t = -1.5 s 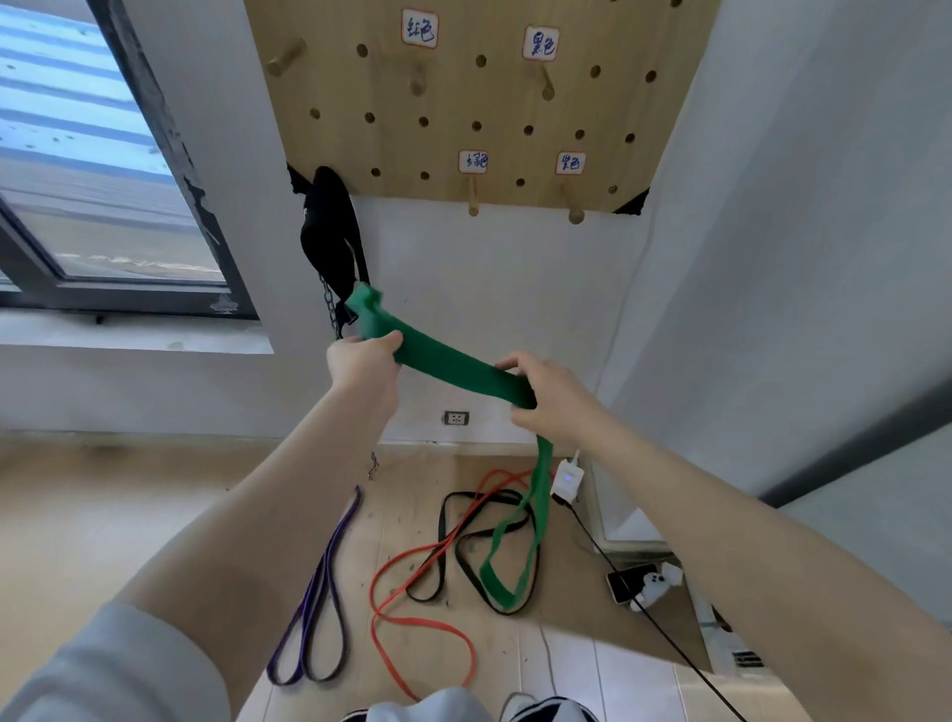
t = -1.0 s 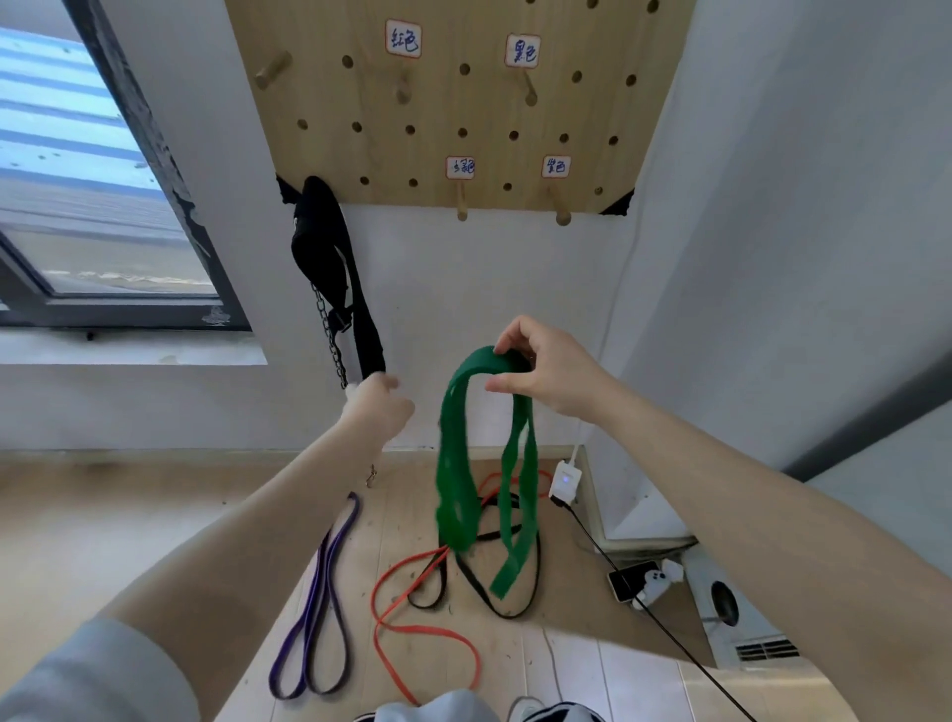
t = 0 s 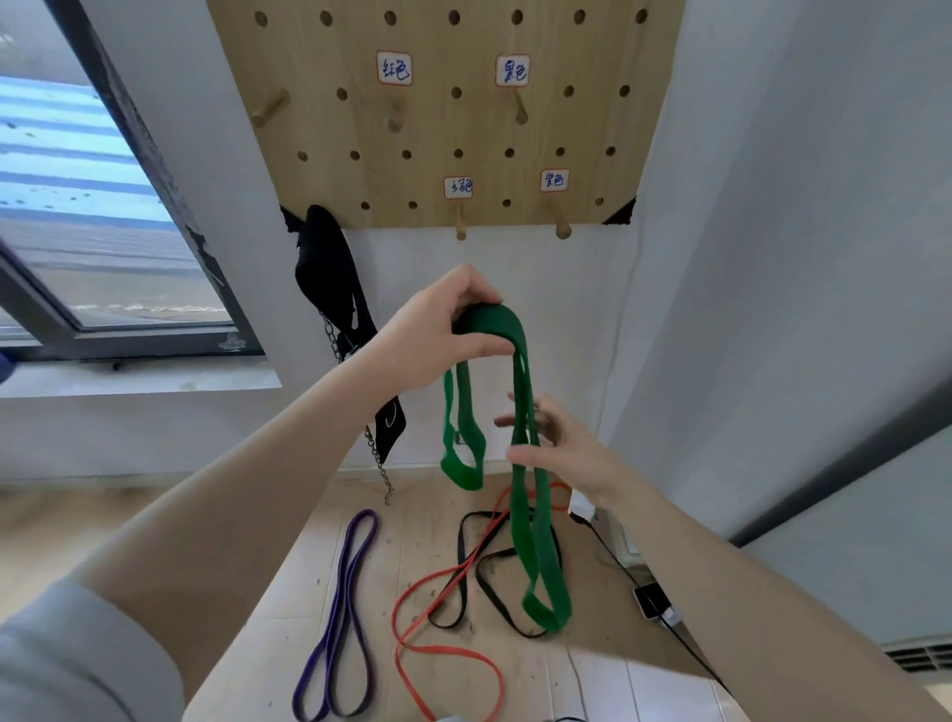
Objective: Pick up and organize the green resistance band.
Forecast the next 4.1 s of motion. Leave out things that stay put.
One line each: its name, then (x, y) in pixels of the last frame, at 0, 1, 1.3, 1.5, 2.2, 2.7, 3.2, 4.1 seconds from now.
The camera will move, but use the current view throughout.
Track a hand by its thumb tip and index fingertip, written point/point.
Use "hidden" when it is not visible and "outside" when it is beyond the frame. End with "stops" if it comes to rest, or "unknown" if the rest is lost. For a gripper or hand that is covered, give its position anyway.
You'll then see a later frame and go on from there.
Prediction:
green resistance band: (498, 322) (494, 320) (518, 327) (525, 335) (515, 402) (457, 433) (334, 479) (272, 549)
left hand: (512, 345)/(501, 306) (489, 339)/(485, 300) (513, 333)/(516, 308) (511, 337)/(519, 324) (507, 357)/(493, 345) (476, 386)/(463, 360) (372, 435)/(359, 362) (291, 535)/(282, 520)
right hand: (498, 450)/(501, 405) (508, 346)/(507, 318) (524, 358)/(526, 326) (535, 354)/(535, 317) (511, 347)/(520, 335) (476, 377)/(487, 370) (362, 377)/(356, 355) (269, 471)/(277, 461)

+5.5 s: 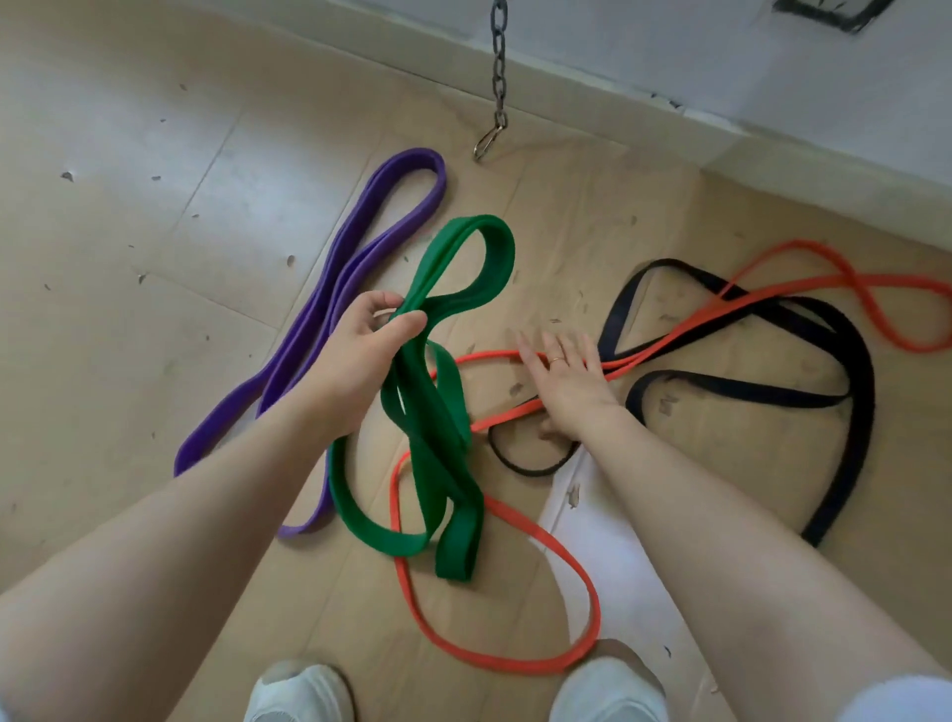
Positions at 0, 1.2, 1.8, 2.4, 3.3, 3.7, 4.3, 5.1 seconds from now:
green resistance band: (422, 402) (518, 364) (442, 427) (487, 373) (501, 407) (493, 382) (502, 344) (490, 350)
orange resistance band: (617, 365) (654, 408) stops
left hand: (420, 313)/(415, 304) (600, 299)/(598, 292) (486, 364)/(459, 336) (496, 404)/(444, 345) (509, 448)/(480, 402) (480, 407)/(472, 366) (470, 367)/(447, 314) (432, 476)/(411, 450)
right hand: (547, 413)/(523, 328) (729, 183)/(691, 182) (520, 255)/(528, 257) (522, 225)/(537, 218) (584, 340)/(595, 348) (615, 256)/(615, 239) (536, 360)/(549, 338) (535, 480)/(552, 453)

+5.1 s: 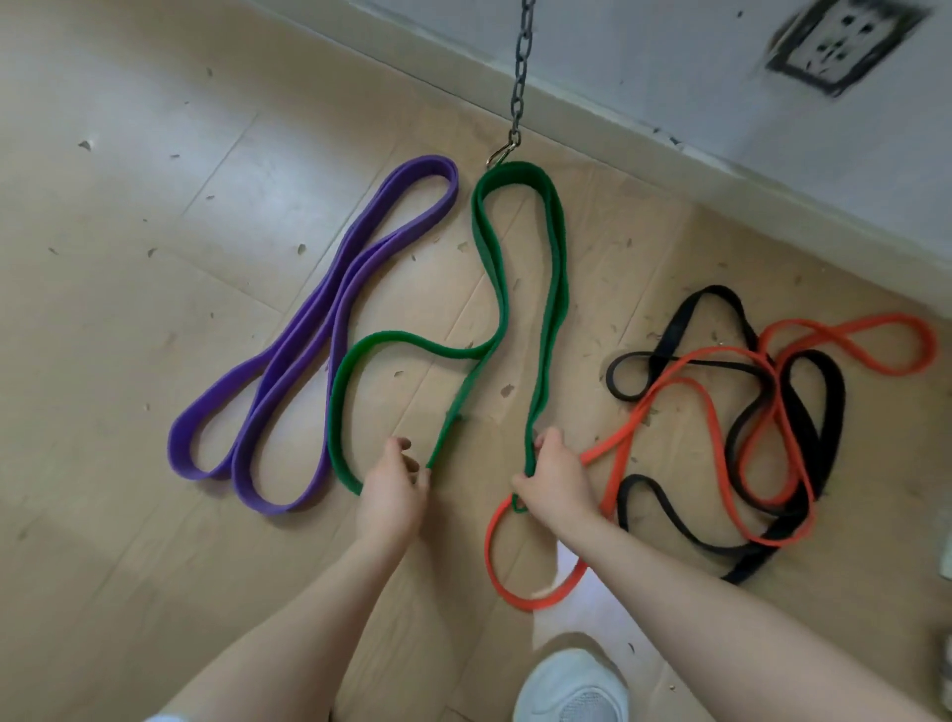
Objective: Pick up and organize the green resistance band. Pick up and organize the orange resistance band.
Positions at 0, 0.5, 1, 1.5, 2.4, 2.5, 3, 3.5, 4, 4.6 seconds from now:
green resistance band: (488, 350) (496, 361) (498, 352) (484, 385) (461, 362) (458, 360) (452, 358) (452, 368) (445, 375) (445, 375)
orange resistance band: (637, 417) (637, 417) (637, 417) (637, 417) (637, 417) (637, 417) (637, 417) (637, 417) (649, 414) (804, 474)
left hand: (423, 465)/(404, 439) (360, 453)/(327, 432) (434, 462)/(412, 458) (345, 495)/(352, 463) (463, 384)/(433, 341) (459, 379)/(431, 342) (442, 378)/(433, 364) (432, 395)/(426, 372) (589, 422)/(586, 381) (772, 479)/(767, 468)
right hand: (520, 475)/(538, 451) (524, 432)/(486, 394) (503, 415)/(489, 414) (437, 466)/(450, 427) (571, 212)/(560, 199) (586, 215)/(580, 192) (538, 224)/(554, 213) (542, 230)/(562, 194) (662, 417)/(674, 371) (801, 470)/(814, 467)

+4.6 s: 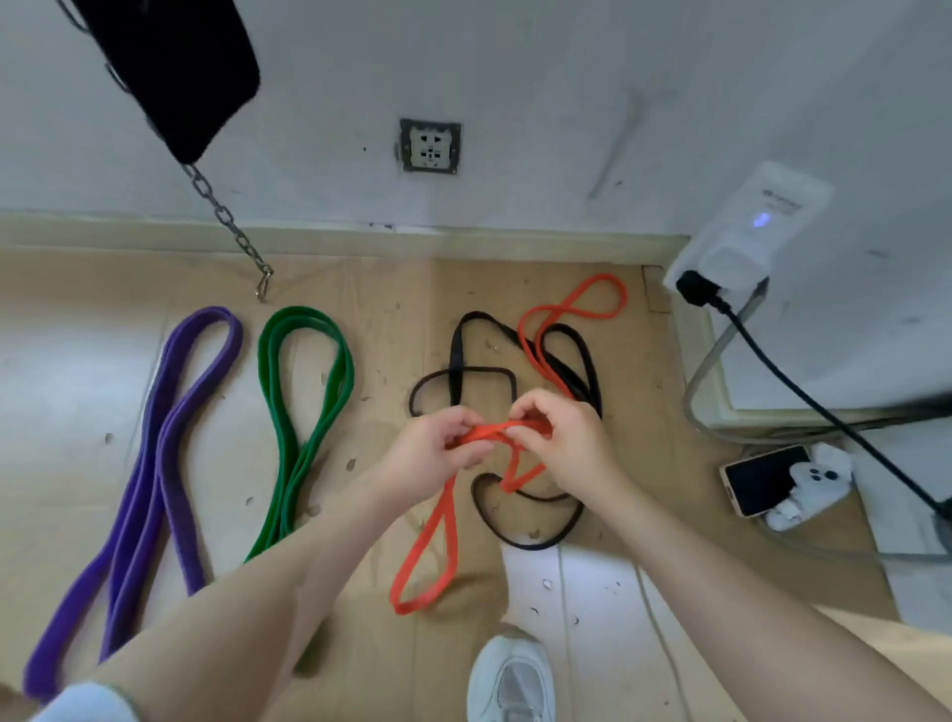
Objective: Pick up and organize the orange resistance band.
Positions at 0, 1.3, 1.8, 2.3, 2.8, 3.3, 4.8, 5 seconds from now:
orange resistance band: (491, 433) hidden hidden (333, 2) hidden hidden hidden (137, 621)
left hand: (492, 442)/(492, 436) (300, 185)/(333, 29) (330, 45)/(350, 36) (270, 225)/(316, 164) outside unknown

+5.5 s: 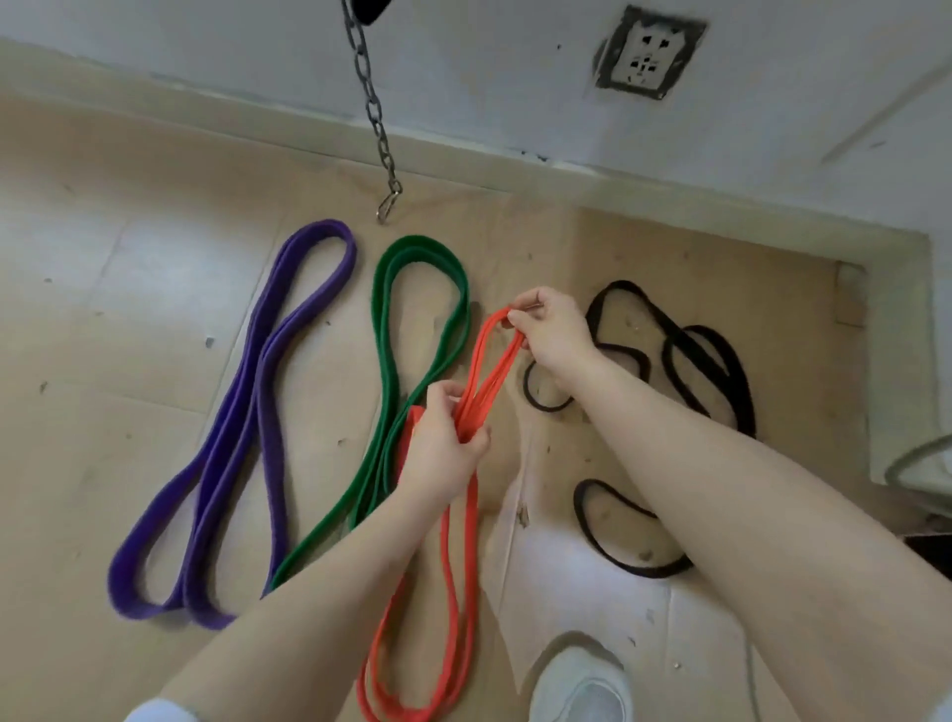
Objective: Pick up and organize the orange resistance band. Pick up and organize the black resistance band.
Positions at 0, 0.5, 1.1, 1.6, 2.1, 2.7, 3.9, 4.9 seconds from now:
orange resistance band: (470, 424) (499, 441) (480, 451) stops
black resistance band: (684, 380) (684, 380) (651, 409) (663, 385) outside hidden (889, 308) outside
left hand: (488, 423)/(470, 392) (517, 378)/(491, 368) (476, 367)/(475, 345) (666, 344)/(667, 309) unknown
right hand: (511, 311)/(508, 307) (518, 276)/(517, 273) (594, 379)/(566, 337) (680, 386)/(693, 371) unknown

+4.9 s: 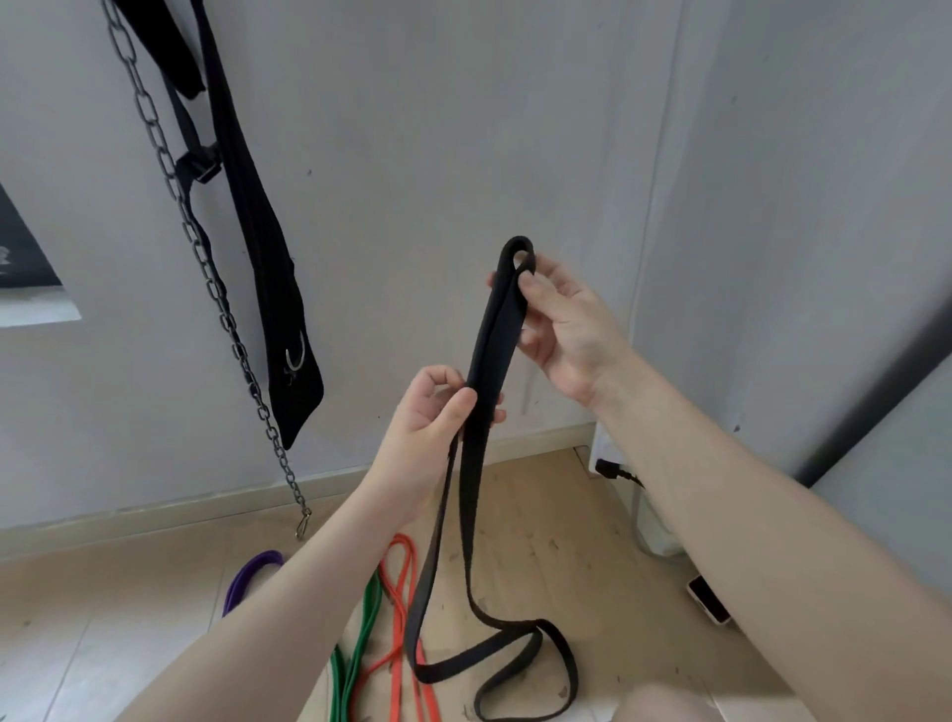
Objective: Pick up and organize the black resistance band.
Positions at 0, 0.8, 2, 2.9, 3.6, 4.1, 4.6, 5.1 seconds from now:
black resistance band: (476, 424) (475, 424) (488, 414) (535, 466) (487, 406) (482, 410) (497, 388) (472, 450)
left hand: (464, 385)/(469, 386) (472, 411)/(472, 408) (329, 374)/(330, 384) (529, 419)/(518, 419) (402, 437)/(409, 460) (465, 417)/(464, 399) (491, 388)/(493, 377) (459, 396)/(479, 380)
right hand: (515, 277)/(511, 258) (495, 287)/(495, 288) (510, 432)/(517, 407) (497, 438)/(512, 397) (537, 430)/(537, 408) (512, 446)/(498, 398) (497, 402)/(510, 376) (466, 402)/(489, 396)

